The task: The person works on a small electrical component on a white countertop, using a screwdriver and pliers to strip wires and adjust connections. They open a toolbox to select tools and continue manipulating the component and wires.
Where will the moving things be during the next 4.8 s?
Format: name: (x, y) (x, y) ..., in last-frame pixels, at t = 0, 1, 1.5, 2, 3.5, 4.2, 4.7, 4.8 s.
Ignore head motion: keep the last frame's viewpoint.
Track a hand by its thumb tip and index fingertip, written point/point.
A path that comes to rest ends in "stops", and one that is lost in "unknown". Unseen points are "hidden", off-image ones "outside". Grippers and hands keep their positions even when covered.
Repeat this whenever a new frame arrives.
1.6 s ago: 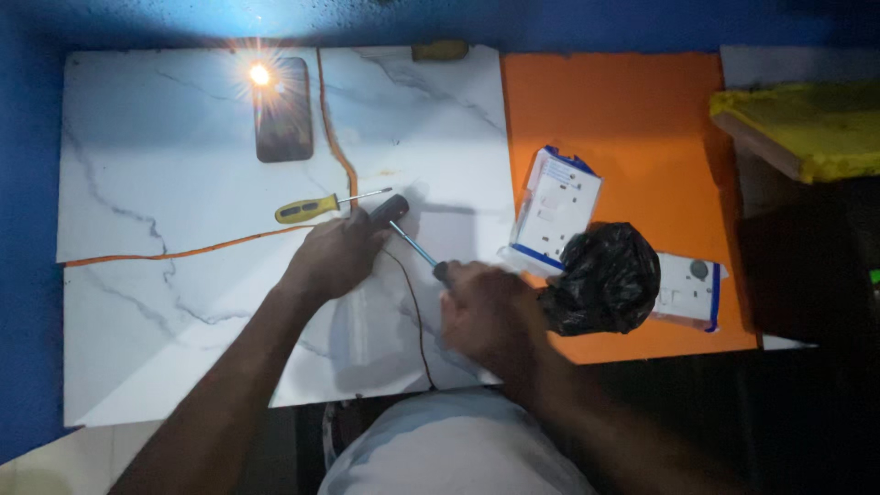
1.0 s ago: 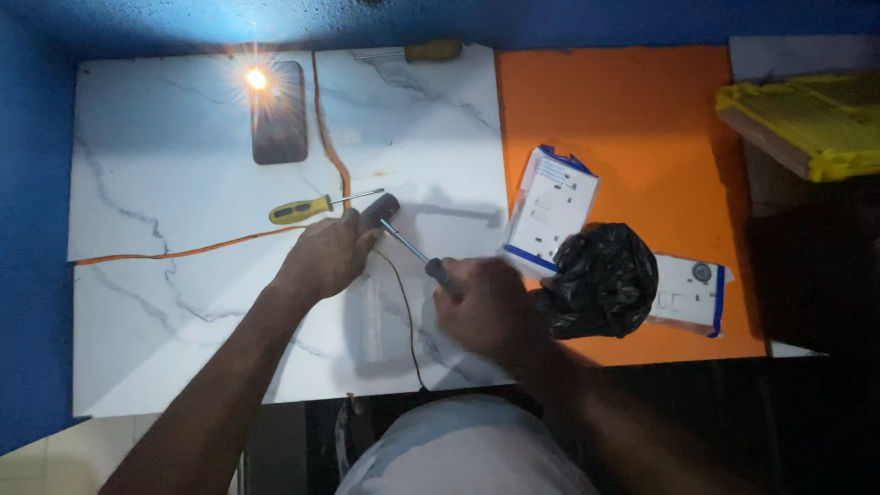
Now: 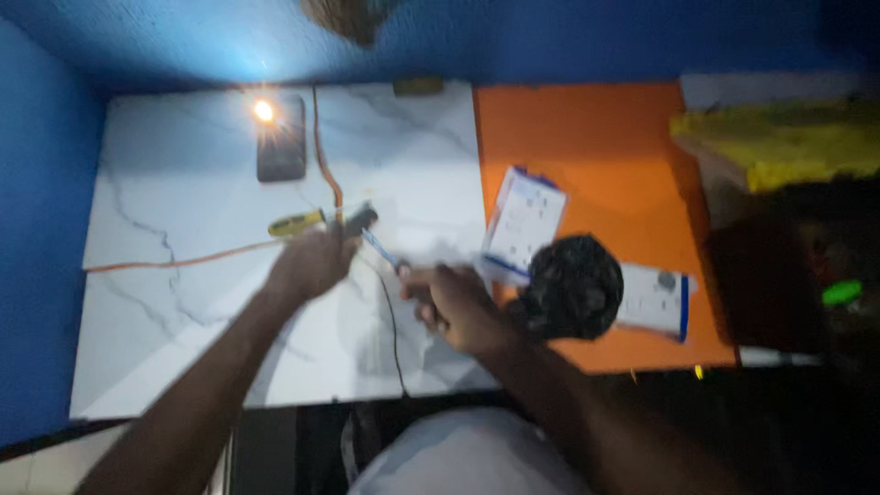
black and red multi-bit screwdriver: (355, 224) (391, 279) (377, 296) (338, 302) (274, 254) (273, 247) (281, 255) (288, 256)
black-handled screwdriver: (400, 267) (456, 251) (416, 245) (377, 248) (359, 244) stops
large yellow-handled screwdriver: (407, 87) (407, 87) (407, 87) (407, 87) (402, 90) (341, 260) (343, 280) (348, 286)
small yellow and black screwdriver: (311, 220) (311, 220) (311, 220) (311, 220) (311, 225) (341, 242) stops
left hand: (362, 248)/(342, 244) (404, 295)/(380, 272) (371, 274)/(371, 270) (328, 269)/(332, 278) (256, 250)/(296, 259) (258, 241)/(299, 260) (281, 253)/(289, 270) (293, 268)/(281, 276)
right hand: (405, 275)/(409, 294) (429, 271)/(423, 249) (394, 265)/(391, 263) (354, 269)/(355, 273) (406, 95)/(416, 72) (344, 257)/(346, 248) (328, 280)/(340, 278) (324, 281)/(343, 298)

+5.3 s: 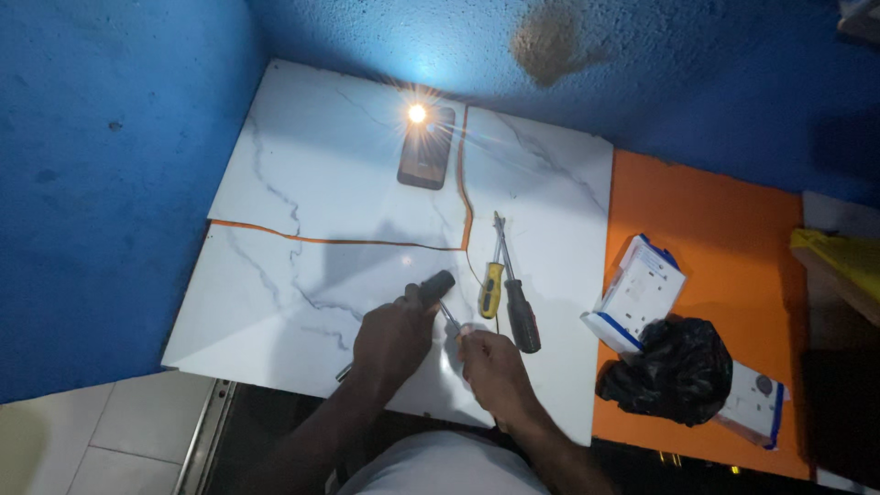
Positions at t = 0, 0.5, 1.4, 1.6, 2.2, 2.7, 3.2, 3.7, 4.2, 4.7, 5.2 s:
black and red multi-bit screwdriver: (429, 292) (423, 293) (419, 292) (420, 303) (415, 299) (430, 315) (432, 316) (439, 292) (444, 290) (450, 284) (448, 259)
large yellow-handled screwdriver: (463, 334) (461, 330) (452, 343) (453, 355) (451, 350) (451, 394) (451, 389) (457, 366) (460, 362) (461, 341) hidden
left hand: (434, 308)/(414, 310) (426, 309)/(406, 304) (417, 307)/(418, 285) (425, 321)/(408, 298) (413, 318)/(405, 288) (427, 336)/(419, 301) (428, 340)/(420, 304) (436, 311)/(421, 291) (442, 305)/(440, 281) (444, 297)/(454, 267) (452, 261)/(450, 250)
right hand: (469, 331)/(460, 362) (459, 337)/(469, 357) (459, 334)/(450, 359) (463, 350)/(450, 372) (455, 344)/(463, 298) (437, 343)/(463, 288) (440, 321)/(437, 301) (442, 292)/(432, 283) (448, 287)/(438, 305) (476, 256)/(458, 298) (474, 232)/(457, 262)

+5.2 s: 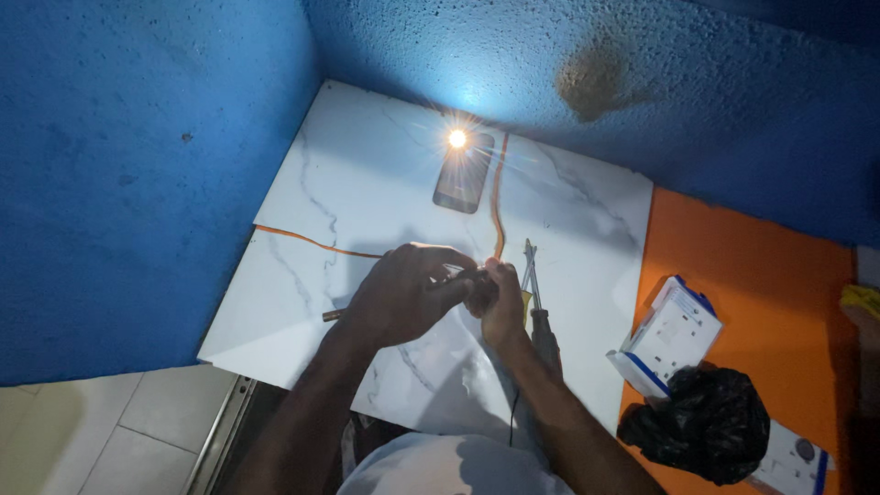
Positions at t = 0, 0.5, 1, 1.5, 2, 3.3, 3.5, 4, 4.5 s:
black and red multi-bit screwdriver: (467, 282) (485, 297) (491, 306) (486, 315) (481, 290) (496, 287) (501, 285) (493, 278) (486, 284)
left hand: (470, 284)/(469, 273) (503, 297)/(495, 302) (515, 314)/(527, 307) (508, 308)/(519, 296) (485, 309)/(505, 285) (506, 290)/(501, 310) (508, 286)/(509, 309) (522, 287)/(521, 274) (485, 251)/(515, 286)
right hand: (495, 259)/(476, 287) (516, 268)/(485, 294) (525, 299)/(507, 295) (520, 291)/(490, 294) (503, 273)/(492, 279) (512, 269)/(489, 280) (515, 264)/(506, 270) (523, 243)/(510, 257) (523, 279)/(500, 286)

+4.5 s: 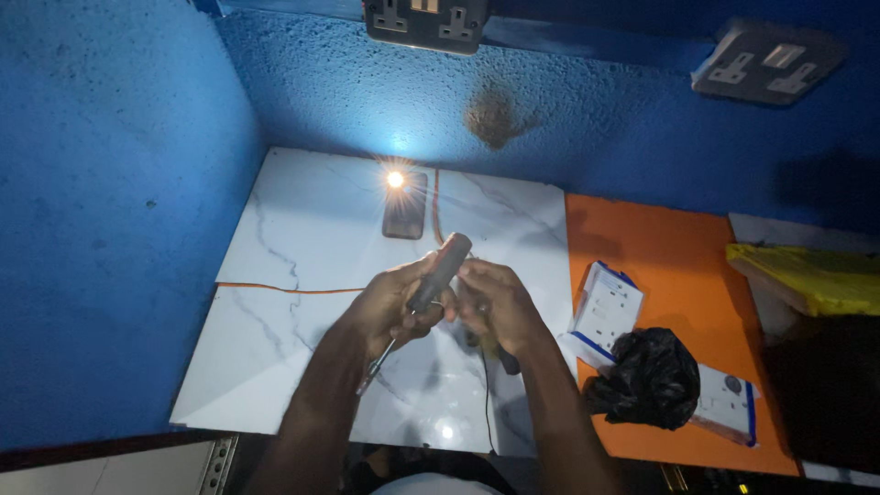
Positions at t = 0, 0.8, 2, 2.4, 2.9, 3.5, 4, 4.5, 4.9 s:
black and red multi-bit screwdriver: (437, 275) (424, 281) (466, 300) (467, 301) (426, 297) (434, 312) (437, 326) (451, 321) (455, 348)
large yellow-handled screwdriver: (477, 308) (486, 429) (504, 292) (518, 287) (527, 363) (498, 343) (497, 351) (491, 367) (509, 390)
left hand: (432, 249)/(461, 273) (409, 267)/(432, 279) (457, 303)/(448, 336) (468, 311)/(455, 329) (432, 303)/(426, 314) (440, 327)/(432, 330) (431, 312)/(451, 338) (450, 308)/(454, 348) (455, 338)/(446, 377)
right hand: (467, 269)/(451, 279) (452, 394)/(440, 402) (488, 286)/(470, 292) (493, 284)/(480, 293) (510, 364)/(517, 340) (486, 345)/(488, 337) (486, 351)/(485, 350) (490, 369)/(481, 384) (493, 391)/(496, 408)

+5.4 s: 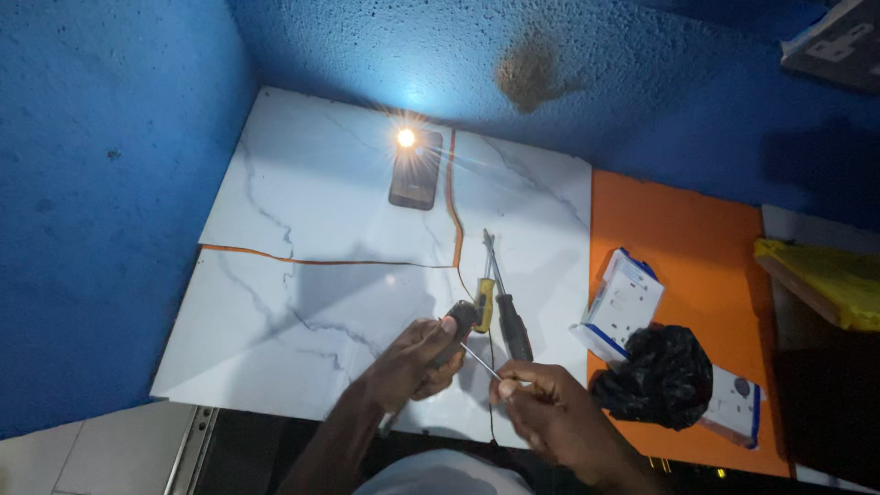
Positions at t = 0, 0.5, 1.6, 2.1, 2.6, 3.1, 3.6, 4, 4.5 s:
black and red multi-bit screwdriver: (455, 327) (459, 323) (466, 311) (461, 305) (445, 302) (456, 298) (472, 308) (502, 324) (513, 368)
large yellow-handled screwdriver: (506, 385) (510, 390) (508, 396) (499, 388) (481, 373) (489, 376) (503, 387) (529, 413) (558, 411)
left hand: (452, 313)/(452, 354) (454, 310)/(447, 354) (462, 306)/(441, 351) (452, 300)/(435, 347) (438, 295)/(416, 346) (455, 300)/(429, 345) (472, 304)/(440, 351) (503, 336)/(476, 374) (504, 362)/(513, 379)
right hand: (499, 380)/(497, 400) (491, 389)/(489, 402) (512, 371)/(494, 395) (491, 376)/(478, 388) (460, 371)/(462, 381) (473, 379)/(478, 379) (490, 379)/(483, 387) (541, 392)/(508, 416) (536, 420)/(527, 410)

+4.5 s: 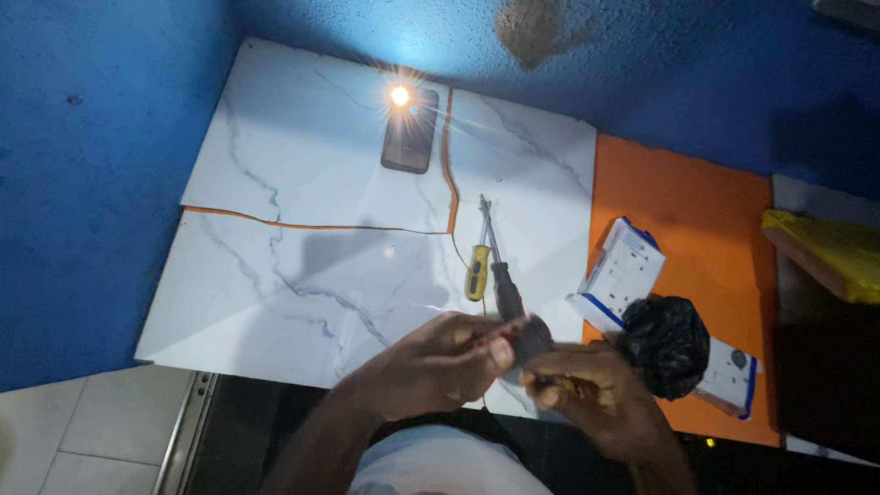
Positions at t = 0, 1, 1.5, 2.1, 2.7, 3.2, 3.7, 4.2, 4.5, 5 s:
black and red multi-bit screwdriver: (512, 340) (494, 316) (492, 319) (517, 290) (557, 292) (462, 263) (462, 270) (473, 260) (472, 265) (475, 277)
large yellow-handled screwdriver: (557, 384) (562, 329) (558, 329) (604, 325) (592, 318) (565, 301) (562, 322) (559, 311) (540, 312) (518, 333)
left hand: (502, 334)/(510, 352) (488, 332)/(493, 338) (485, 334)/(464, 362) (521, 318)/(510, 296) (554, 301)/(540, 315) (469, 278)/(478, 265) (482, 282)/(462, 245) (490, 274)/(483, 228) (485, 277)/(475, 231) (495, 289)/(486, 258)
right hand: (534, 393)/(525, 383) (537, 320)/(525, 282) (509, 323)/(497, 301) (545, 309)/(541, 306) (567, 304)/(567, 309) (557, 305)/(555, 279) (556, 326)/(548, 308) (555, 320)/(562, 292) (531, 321)/(528, 308) (510, 337)/(514, 339)

